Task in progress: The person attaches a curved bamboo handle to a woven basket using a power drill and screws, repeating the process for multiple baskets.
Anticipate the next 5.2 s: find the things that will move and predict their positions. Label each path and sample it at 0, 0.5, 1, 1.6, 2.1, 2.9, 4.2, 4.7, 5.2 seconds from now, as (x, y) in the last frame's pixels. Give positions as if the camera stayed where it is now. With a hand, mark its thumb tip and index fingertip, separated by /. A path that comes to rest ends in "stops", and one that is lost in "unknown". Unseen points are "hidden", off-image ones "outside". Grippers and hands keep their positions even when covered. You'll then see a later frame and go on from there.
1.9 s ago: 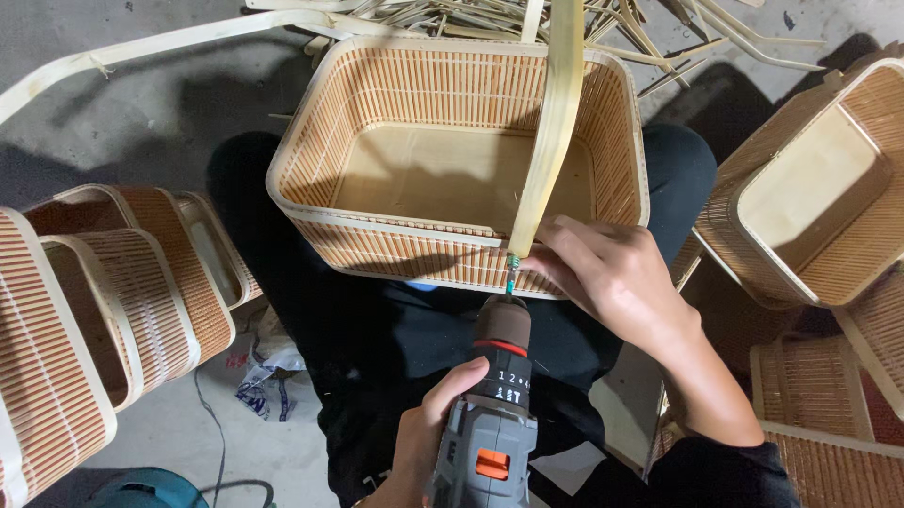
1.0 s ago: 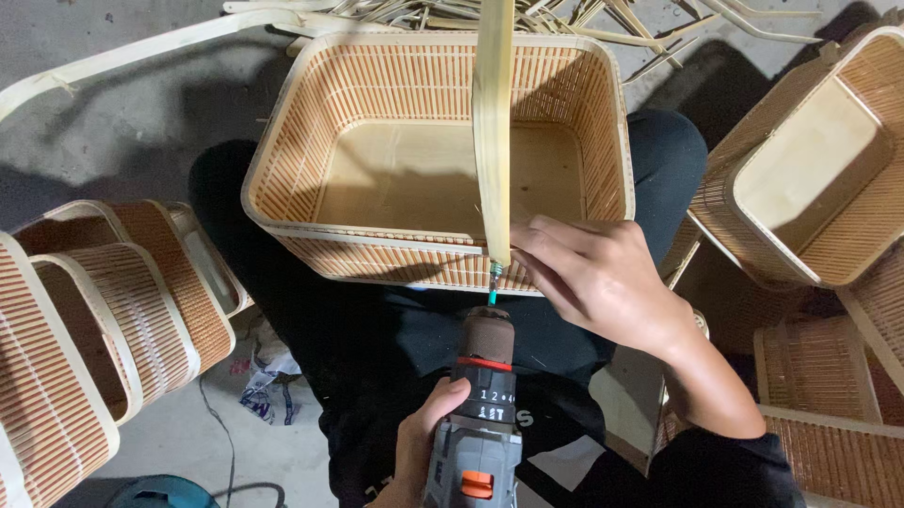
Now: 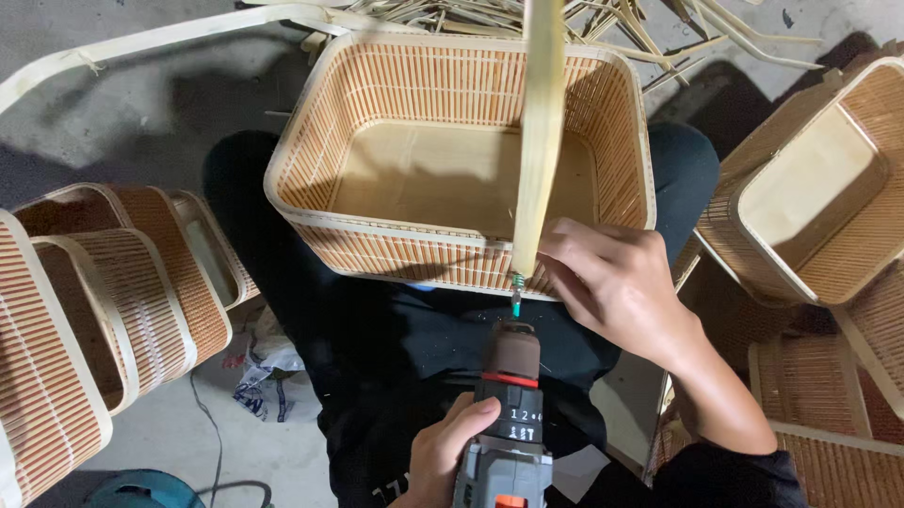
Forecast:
grey and orange cordless drill: (507, 444) (466, 444) (425, 440) (416, 435) (382, 445) (408, 444) (515, 425) stops
woven bamboo basket with handles: (463, 167) (459, 164) (489, 162) (510, 162) (501, 159) (504, 161) (441, 169) stops
curved bamboo handle: (544, 99) (505, 105) (402, 119) (391, 103) (371, 101) (374, 104) (590, 73) (595, 79) (596, 80)
left hand: (518, 448)/(493, 394) (445, 389)/(490, 403) (411, 408)/(458, 407) (464, 458)/(404, 390) (346, 390)/(429, 402) (370, 391)/(462, 406) (528, 443)/(491, 378) stops
right hand: (544, 265)/(537, 249) (536, 264)/(521, 233) (529, 265)/(499, 235) (556, 280)/(503, 225) (558, 287)/(486, 233) (547, 283)/(493, 226) (536, 253)/(544, 229) (524, 250)/(549, 236) (525, 247)/(551, 241)

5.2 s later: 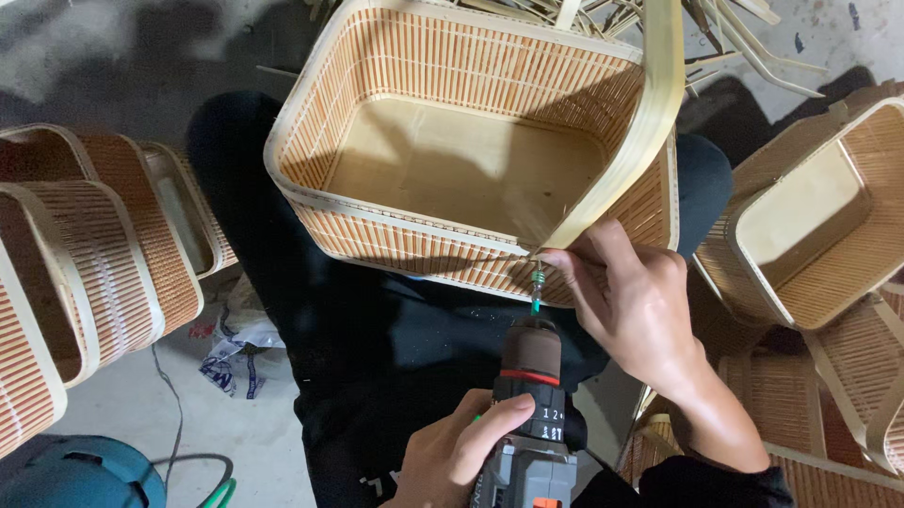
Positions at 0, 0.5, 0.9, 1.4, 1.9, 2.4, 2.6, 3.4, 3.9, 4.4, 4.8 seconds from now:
grey and orange cordless drill: (527, 444) (519, 444) (519, 444) (503, 447) (494, 450) (509, 443) (512, 442) (515, 436) (513, 440) (514, 438) (524, 432)
left hand: (538, 460)/(515, 390) (535, 454)/(502, 387) (532, 454)/(503, 393) (496, 430)/(467, 379) (474, 434)/(424, 361) (497, 413)/(506, 397) (507, 465)/(490, 393) (521, 441)/(499, 382) (513, 428)/(501, 380) (500, 417)/(507, 390) (495, 392)/(522, 387)
right hand: (554, 254)/(583, 251) (548, 254)/(575, 245) (548, 255)/(575, 243) (550, 252)/(575, 233) (550, 254)/(573, 233) (549, 253)/(570, 229) (549, 255)/(573, 234) (550, 257)/(573, 234) (549, 257)/(568, 236) (549, 260)/(572, 234) (555, 259)/(577, 235)

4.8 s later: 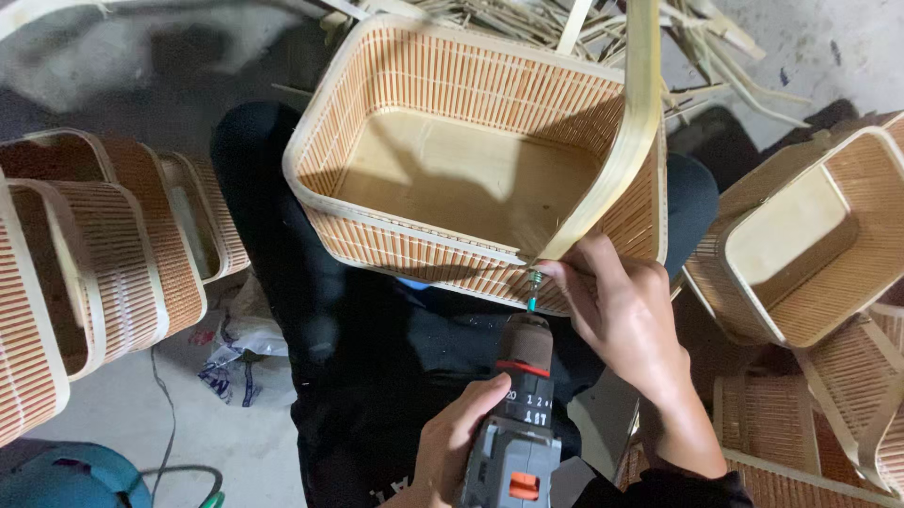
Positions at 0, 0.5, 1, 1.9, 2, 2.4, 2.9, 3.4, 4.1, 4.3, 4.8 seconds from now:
grey and orange cordless drill: (516, 437) (380, 399) (374, 377) stops
woven bamboo basket with handles: (477, 167) (489, 196) (501, 218) (517, 201) (517, 197) (530, 218) (518, 212) (515, 199) (497, 200) (497, 195) (490, 197)
curved bamboo handle: (641, 113) (672, 72) (682, 81) (712, 23) stops
curved bamboo handle: (42, 7) (42, 7) (42, 7) outside outside outside outside outside outside outside outside
left hand: (488, 398)/(514, 395) (398, 435)/(368, 368) (289, 340)/(273, 313) unknown
right hand: (548, 268)/(569, 247) (572, 263)/(586, 240) (586, 268)/(632, 214) (445, 247)/(476, 226) (445, 242)/(480, 233) (465, 250)/(503, 233) (461, 224)/(477, 188) (471, 203)/(489, 198) (463, 210)/(473, 195) (466, 205)/(476, 192) (444, 200)/(468, 188)

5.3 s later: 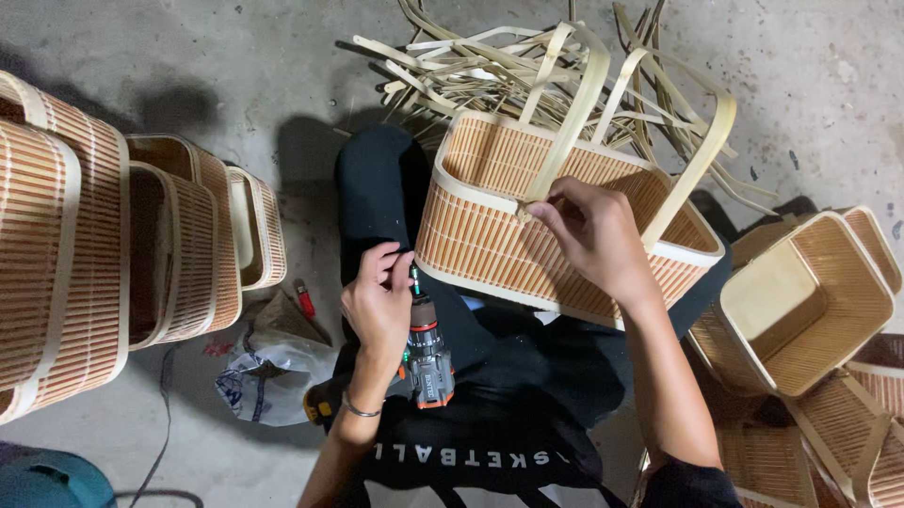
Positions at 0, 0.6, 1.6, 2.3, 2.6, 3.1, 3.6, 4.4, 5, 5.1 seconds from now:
grey and orange cordless drill: (427, 361) (427, 361) (426, 388) (453, 410) (461, 419) (465, 408) (463, 408) (460, 406) (399, 369) (401, 377)
woven bamboo basket with handles: (562, 219) (568, 231) (575, 237) (576, 220) (568, 214) (555, 198) (554, 199) (559, 202) (557, 217) (560, 214)
curved bamboo handle: (599, 59) (595, 59) (599, 70) (603, 110) (595, 115) (587, 136) (576, 137) (573, 137) (554, 110) (556, 100)
small screw: (411, 255) (418, 270) (403, 278) (507, 265) (499, 267) (494, 260) (492, 262) (491, 263) hidden hidden
left hand: (408, 255)/(395, 245) (415, 268)/(406, 260) (396, 417)/(426, 351) (436, 428)/(450, 364) (458, 408)/(468, 374) (489, 457)/(464, 357) (489, 446)/(467, 355) (483, 451)/(458, 359) (409, 405)/(408, 331) (401, 414)/(411, 340)
right hand: (531, 211)/(547, 215) (535, 200)/(549, 202) (537, 208)/(557, 204) (524, 257)/(531, 239) (519, 264)/(524, 244) (508, 261)/(512, 242) (506, 263)/(509, 244) (506, 266)/(511, 246) (502, 256)/(520, 242) (516, 264)/(535, 246)

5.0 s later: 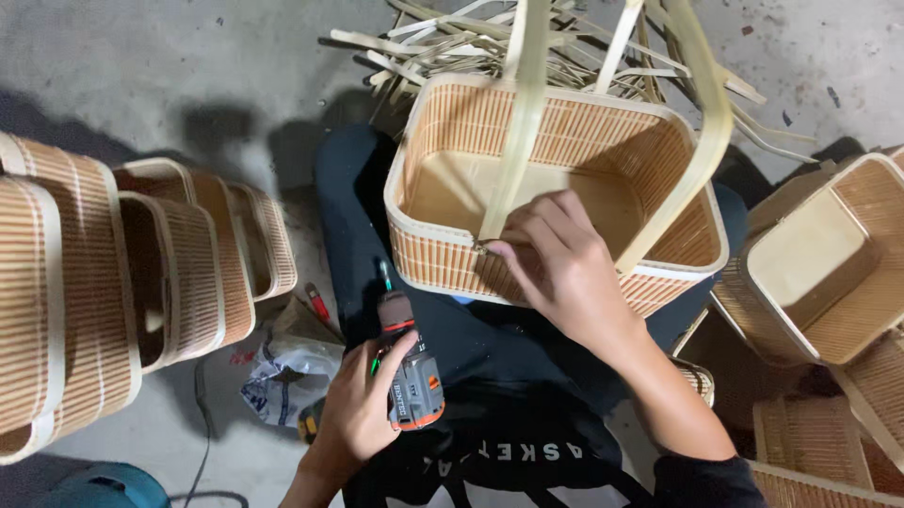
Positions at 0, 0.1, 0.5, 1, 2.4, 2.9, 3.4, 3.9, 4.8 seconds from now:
woven bamboo basket with handles: (551, 198) (551, 195) (565, 207) (651, 166) (688, 207) (721, 196) outside outside outside
curved bamboo handle: (716, 113) (716, 113) (716, 113) outside hidden hidden hidden hidden hidden
curved bamboo handle: (530, 78) (530, 66) (530, 66) (576, 79) hidden hidden hidden hidden hidden
left hand: (426, 407)/(412, 334) (420, 415)/(419, 341) (411, 227)/(406, 188) (541, 137)/(570, 76) (498, 165)/(519, 165) (524, 151)/(534, 152) (511, 159)/(529, 157) (481, 176)/(496, 174) (391, 239)/(400, 217)
right hand: (494, 250)/(512, 232) (508, 258)/(527, 236) outside/(760, 7) outside (888, 304)/(839, 277) (794, 322)/(773, 328) (852, 350)/(841, 345) (834, 313)/outside (792, 295)/(816, 295)

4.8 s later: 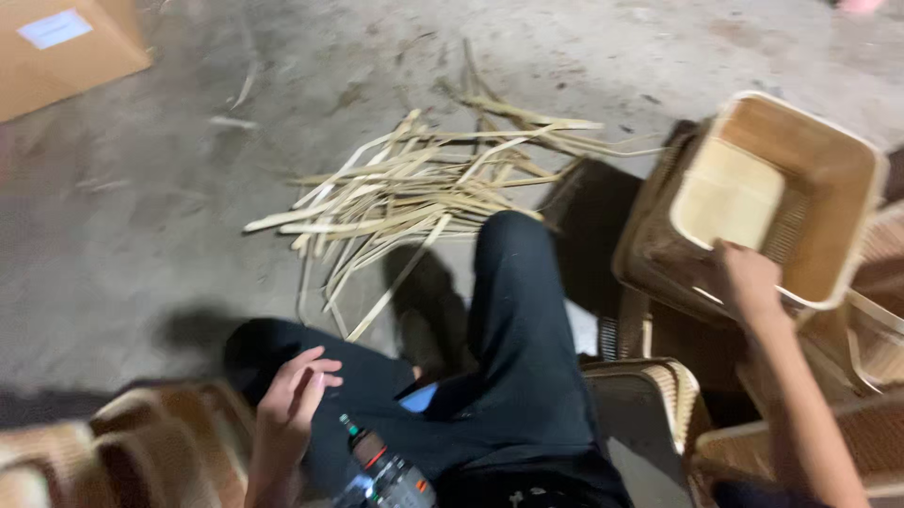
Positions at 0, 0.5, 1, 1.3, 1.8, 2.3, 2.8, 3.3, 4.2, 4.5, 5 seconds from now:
woven bamboo basket with handles: (770, 200) (757, 218) (744, 234) (737, 244) stops
woven bamboo basket with spotted base: hidden hidden outside (3, 356) (409, 312) (421, 296) (405, 300) stops
bent bamboo handle strips: hidden hidden hidden hidden (566, 199) (561, 200) (561, 201) (543, 105) (520, 184) (462, 305) (377, 398)
left hand: (318, 378)/(322, 355) outside outside outside (396, 406)/(368, 375) (392, 412)/(356, 368) (295, 494)/(282, 500) outside outside outside (347, 444)/(346, 443)

